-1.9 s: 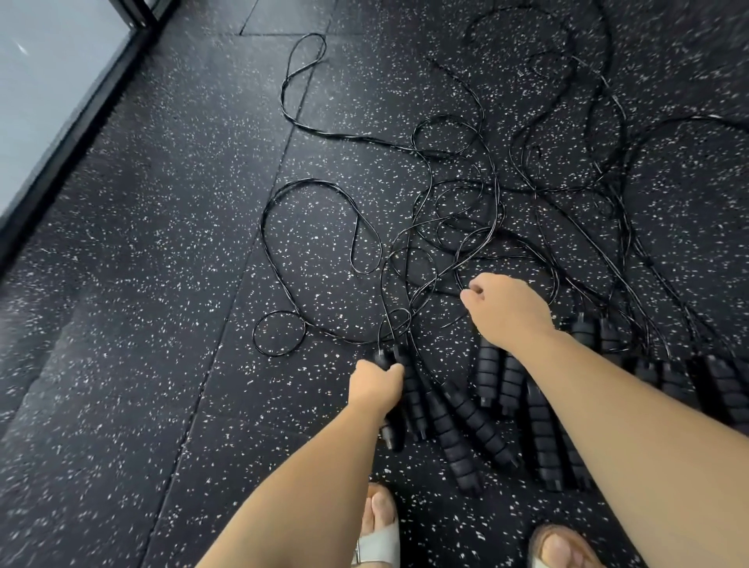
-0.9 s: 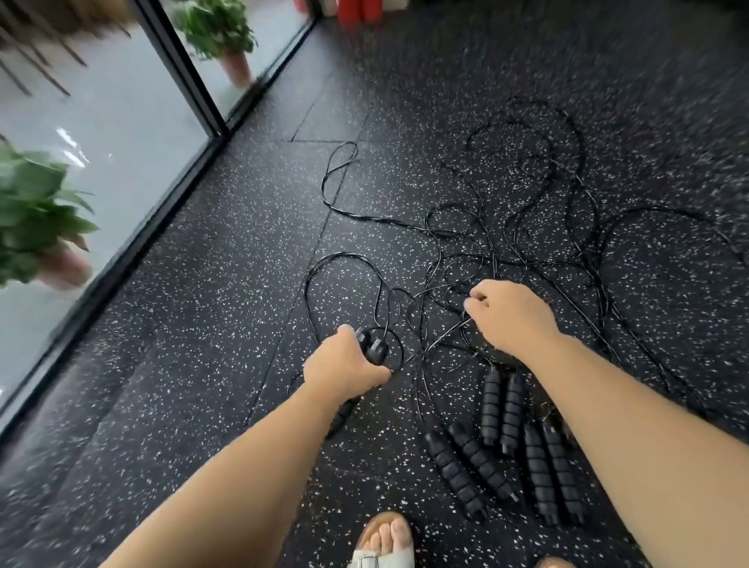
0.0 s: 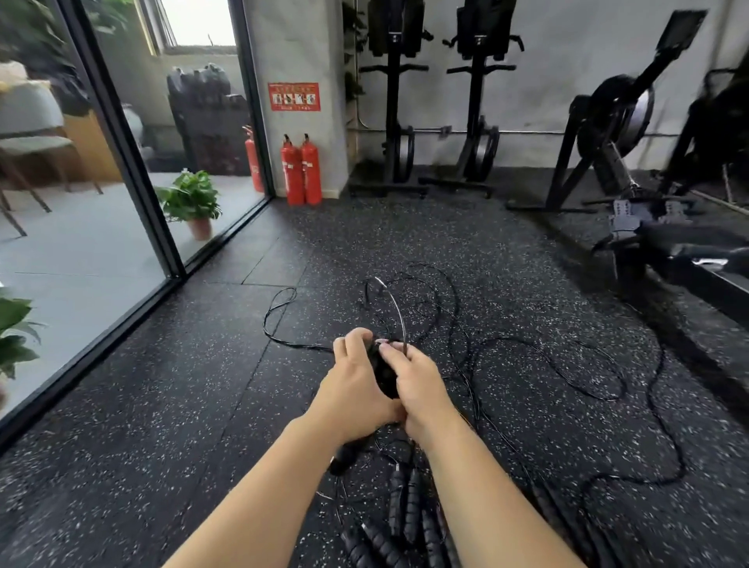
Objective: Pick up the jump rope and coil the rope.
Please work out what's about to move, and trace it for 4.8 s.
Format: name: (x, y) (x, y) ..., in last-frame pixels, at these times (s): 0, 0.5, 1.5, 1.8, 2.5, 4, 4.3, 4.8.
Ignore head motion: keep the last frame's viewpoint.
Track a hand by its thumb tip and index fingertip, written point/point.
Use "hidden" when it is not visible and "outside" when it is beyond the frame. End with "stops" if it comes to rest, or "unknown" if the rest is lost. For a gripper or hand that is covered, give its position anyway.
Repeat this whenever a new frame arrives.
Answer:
black jump rope with foam handles: (374, 386) (365, 347) (290, 365) (308, 366) (346, 360) (339, 338) (304, 325) (331, 329)
left hand: (409, 400)/(376, 337) (380, 352)/(355, 345) (305, 346)/(305, 339) (318, 342)/(322, 339) (345, 339)/(378, 322) (331, 313)/(354, 295) (289, 302)/(306, 281) (318, 304)/(337, 283)
right hand: (379, 347)/(373, 347) (387, 331)/(377, 342) (411, 349)/(416, 372) (412, 338)/(411, 361) (414, 351)/(392, 363) (399, 347)/(414, 371) (420, 358)/(427, 379) (392, 343)/(393, 357)

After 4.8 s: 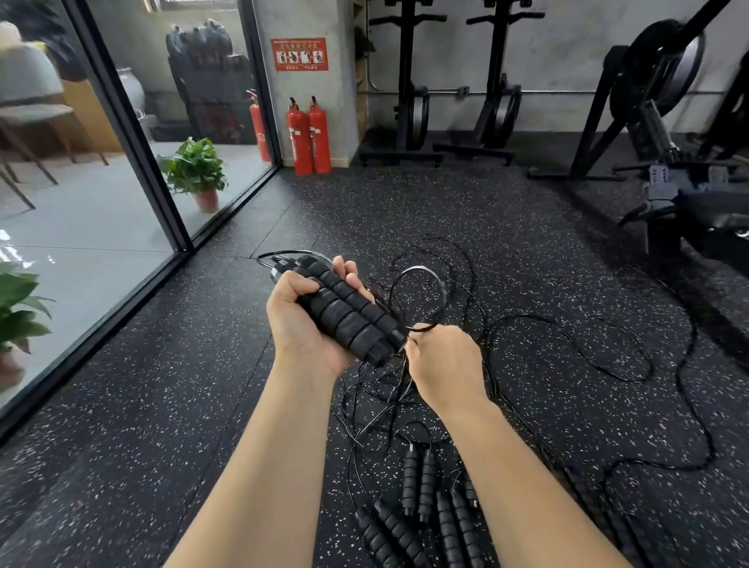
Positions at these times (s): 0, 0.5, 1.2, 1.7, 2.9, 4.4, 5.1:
black jump rope with foam handles: (341, 312) (337, 311) (338, 315) (339, 313) (347, 315) (341, 315) (307, 315)
left hand: (325, 284)/(348, 259) (330, 286)/(346, 262) (335, 290)/(347, 269) (333, 287)/(351, 265) (342, 288)/(355, 268) (335, 284)/(359, 270) (290, 283)/(307, 270)
right hand: (410, 327)/(411, 342) (417, 353)/(432, 367) (400, 345)/(411, 365) (414, 341)/(412, 334) (411, 332)/(418, 348) (389, 315)/(396, 340) (419, 337)/(423, 361)

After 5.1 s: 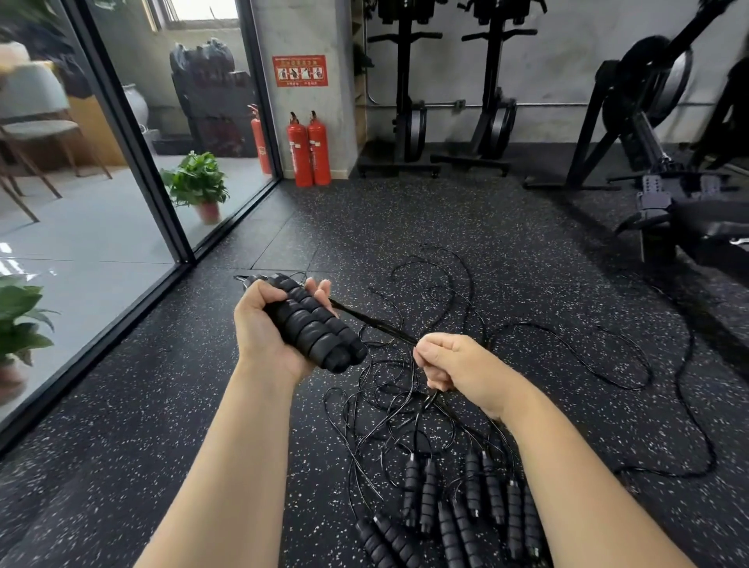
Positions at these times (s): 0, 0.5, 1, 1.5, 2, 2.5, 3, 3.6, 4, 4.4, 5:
black jump rope with foam handles: (309, 323) (379, 353) (342, 323) (300, 336) (293, 356) (277, 356) (278, 350) (300, 342) (297, 352) (282, 361) (331, 358)
left hand: (293, 293)/(309, 280) (380, 323)/(416, 314) (324, 295)/(351, 277) (303, 308)/(300, 305) (304, 320)/(295, 326) (274, 318)/(266, 330) (272, 316)/(264, 326) (304, 310)/(297, 312) (299, 318)/(299, 313) (283, 329)/(292, 325) (326, 327)/(338, 315)
right hand: (418, 345)/(422, 368) (409, 314)/(405, 344) (391, 384)/(390, 405) (441, 350)/(459, 374) (440, 332)/(457, 377) (442, 338)/(477, 383) (502, 318)/(504, 364) (434, 318)/(416, 332) (403, 319)/(421, 365) (458, 312)/(471, 358) (397, 321)/(420, 371)

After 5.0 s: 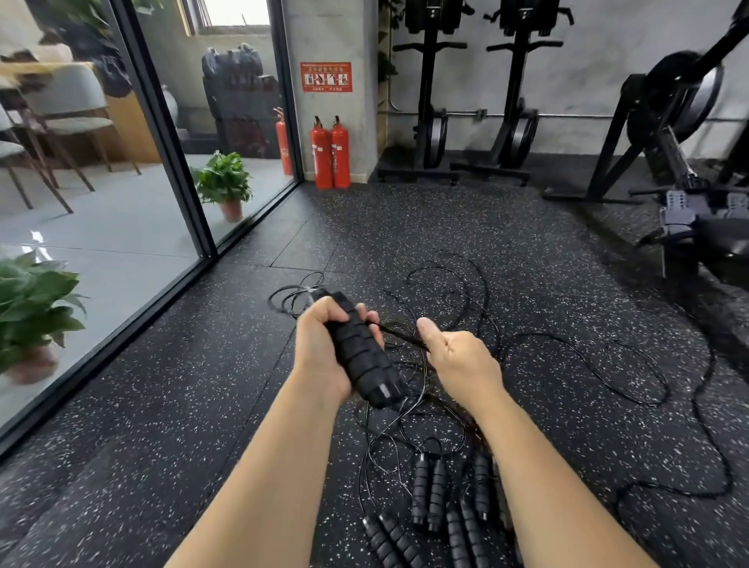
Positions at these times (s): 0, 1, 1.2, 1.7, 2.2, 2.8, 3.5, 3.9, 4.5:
black jump rope with foam handles: (358, 349) (290, 362) (269, 356) (299, 289) (367, 280) (373, 298) (326, 267) (308, 320) (296, 349)
left hand: (356, 319)/(367, 309) (287, 330)/(294, 323) (296, 333)/(299, 330) (319, 326)/(304, 279) (380, 319)/(363, 265) (429, 321)/(387, 253) (375, 291)/(352, 265) (349, 339)/(385, 322) (335, 406)/(398, 360)
right hand: (420, 318)/(441, 367) (454, 314)/(457, 350) (465, 336)/(471, 357) (447, 320)/(440, 297) (417, 237)/(440, 286) (407, 156)/(494, 213) (416, 141)/(415, 230) (439, 149)/(467, 214) (454, 133)/(474, 198)

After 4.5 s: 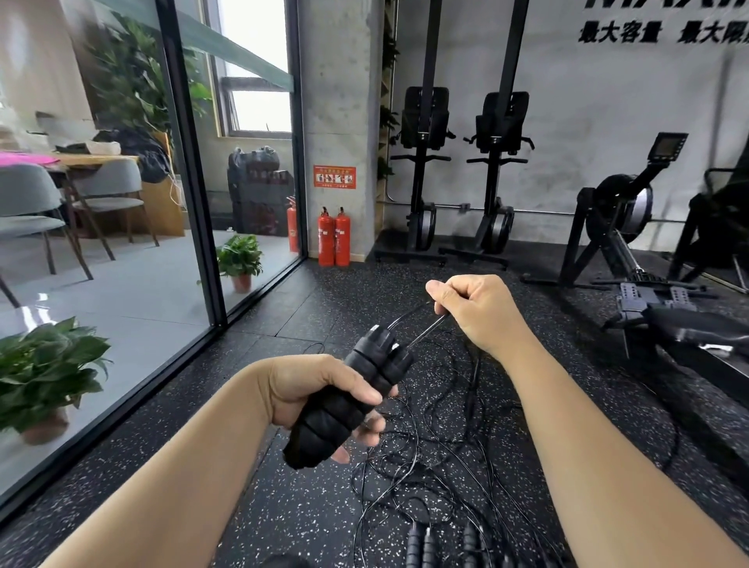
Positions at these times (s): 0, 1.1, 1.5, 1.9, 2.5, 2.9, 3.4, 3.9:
black jump rope with foam handles: (348, 396) (374, 366) (340, 373) (353, 413) (336, 392) (332, 394) (334, 390) (333, 374)
left hand: (379, 413)/(401, 404) (414, 378)/(408, 365) (373, 378)/(367, 372) (368, 450)/(384, 437) (362, 423)/(393, 402) (359, 404)/(383, 395) (373, 382)/(381, 392) (371, 382)/(354, 372)
right hand: (431, 282)/(442, 315) (392, 344)/(415, 374) (399, 331)/(426, 357) (351, 293)/(406, 318) (369, 345)/(376, 356) (363, 353)/(376, 369) (365, 346)/(368, 362) (363, 347)/(357, 360)

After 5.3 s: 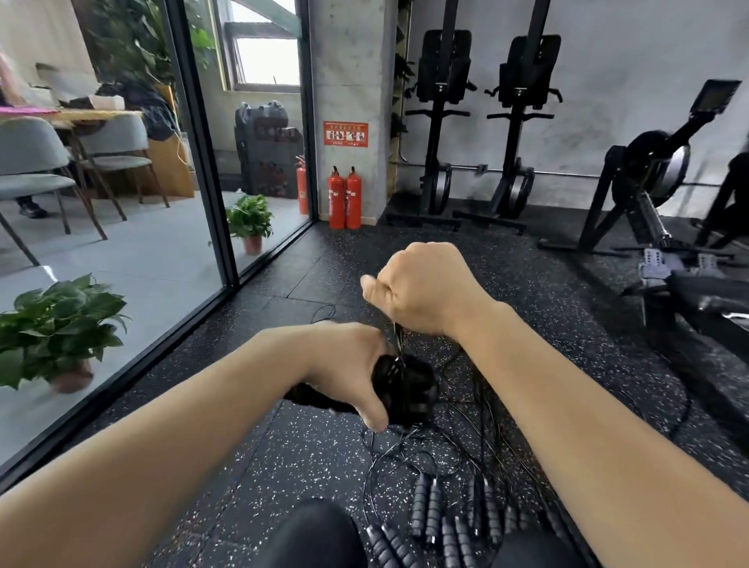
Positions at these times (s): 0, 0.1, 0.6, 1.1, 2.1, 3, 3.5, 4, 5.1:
black jump rope with foam handles: (384, 389) (389, 378) (399, 361) (369, 344) (409, 368) (412, 365) (390, 339) (406, 318) (375, 333)
left hand: (381, 424)/(377, 389) (396, 417)/(387, 381) (430, 382)/(420, 366) (401, 351)/(389, 346) (410, 397)/(393, 359) (443, 393)/(432, 349) (422, 347)/(410, 335) (441, 335)/(404, 301) (384, 351)/(367, 343)
right hand: (357, 270)/(406, 299) (371, 263)/(420, 293) (405, 343)/(405, 356) (424, 331)/(428, 374) (373, 291)/(429, 318) (437, 372)/(447, 377) (425, 336)/(438, 358) (433, 293)/(443, 335) (417, 341)/(436, 369)

